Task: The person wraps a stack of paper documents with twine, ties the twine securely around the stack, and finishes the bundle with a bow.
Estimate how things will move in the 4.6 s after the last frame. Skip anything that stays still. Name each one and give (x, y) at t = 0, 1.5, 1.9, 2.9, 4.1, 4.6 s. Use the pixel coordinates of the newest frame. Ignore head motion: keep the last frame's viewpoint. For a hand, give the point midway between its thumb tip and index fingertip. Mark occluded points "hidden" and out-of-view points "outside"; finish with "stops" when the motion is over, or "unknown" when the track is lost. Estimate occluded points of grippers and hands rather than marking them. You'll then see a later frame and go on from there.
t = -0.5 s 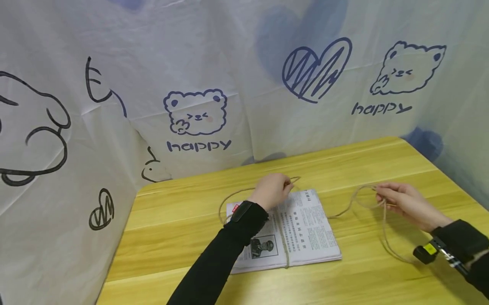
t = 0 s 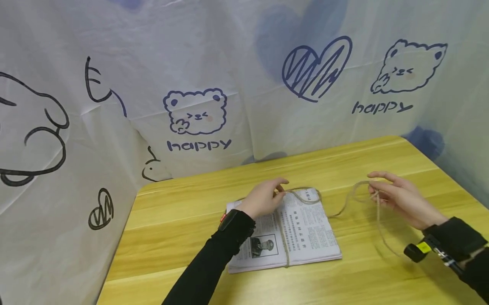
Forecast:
tan twine: (282, 230) (280, 224) (280, 223) (280, 224) (279, 218) (279, 218)
left hand: (283, 186) (193, 228) (169, 226) (167, 224) (196, 215) (234, 232)
right hand: (362, 179) (307, 200) (313, 200) (333, 172) (346, 193) (329, 215)

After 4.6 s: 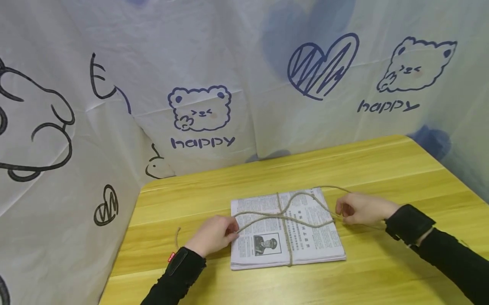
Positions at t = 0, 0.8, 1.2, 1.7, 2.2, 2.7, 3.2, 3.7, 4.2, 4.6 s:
left hand: (238, 230) (233, 186) (224, 169) (201, 169) (219, 169) (233, 187) (246, 203) (250, 206) (257, 204) (259, 205)
right hand: (333, 214) (326, 192) (336, 213) (351, 227) (328, 204) (317, 213) (317, 213) (315, 215) (315, 217) (303, 214)

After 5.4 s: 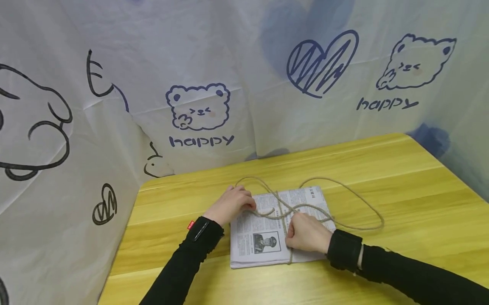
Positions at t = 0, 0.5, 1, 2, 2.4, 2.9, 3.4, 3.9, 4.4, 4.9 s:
tan twine: (282, 215) (281, 214) (282, 215) (283, 215) (287, 208) (279, 216) (270, 209) (277, 215) (277, 215) (273, 216)
left hand: (253, 207) (257, 206) (271, 211) (276, 210) (291, 221) (256, 199) (200, 190) (197, 217) (255, 215) (258, 225)
right hand: (286, 235) (282, 234) (283, 234) (307, 225) (319, 216) (323, 219) (328, 204) (330, 201) (324, 219) (327, 229)

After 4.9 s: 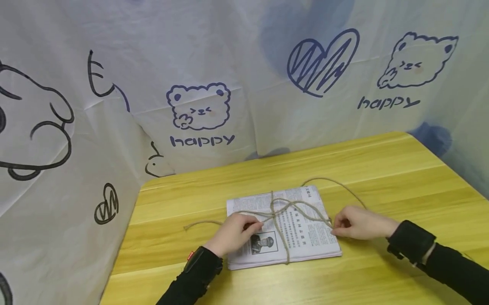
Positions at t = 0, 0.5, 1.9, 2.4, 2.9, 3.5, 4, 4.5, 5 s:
tan twine: (274, 215) (262, 216) (268, 211) (273, 208) (291, 216) (289, 215) (284, 218) (285, 216) (281, 221)
left hand: (259, 225) (232, 224) (254, 254) (241, 253) (239, 208) (252, 214) (250, 218) (229, 226) (221, 229)
right hand: (328, 229) (348, 203) (288, 183) (292, 189) (309, 225) (312, 213) (298, 200) (322, 207) (322, 212)

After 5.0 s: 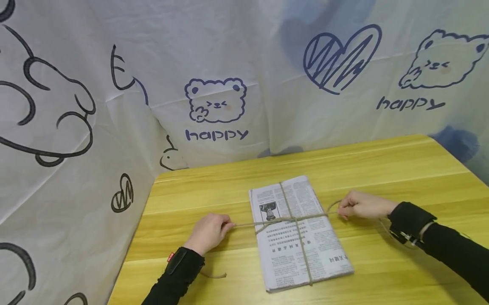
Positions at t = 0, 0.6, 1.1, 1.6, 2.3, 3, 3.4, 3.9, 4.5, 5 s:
left hand: (232, 224) (228, 212) (247, 189) (254, 182) (235, 182) (243, 179) (244, 208) (252, 202) (236, 178) (230, 181)
right hand: (335, 213) (336, 212) (343, 176) (352, 155) (374, 140) (347, 130) (318, 175) (318, 192) (328, 137) (306, 143)

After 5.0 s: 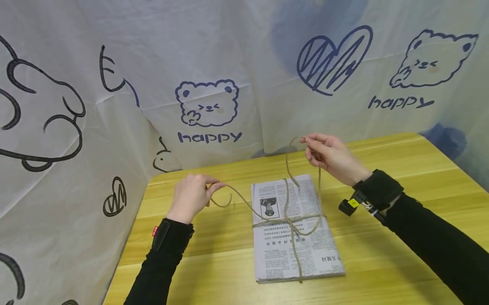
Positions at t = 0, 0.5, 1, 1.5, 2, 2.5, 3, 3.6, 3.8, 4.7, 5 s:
left hand: (223, 182) (225, 171) (244, 165) (266, 171) (269, 177) (273, 186) (276, 188) (277, 200) (276, 199) (272, 195) (271, 197)
right hand: (299, 143) (289, 154) (281, 164) (277, 170) (277, 170) (279, 175) (284, 169) (288, 171) (291, 170) (309, 169) (309, 168)

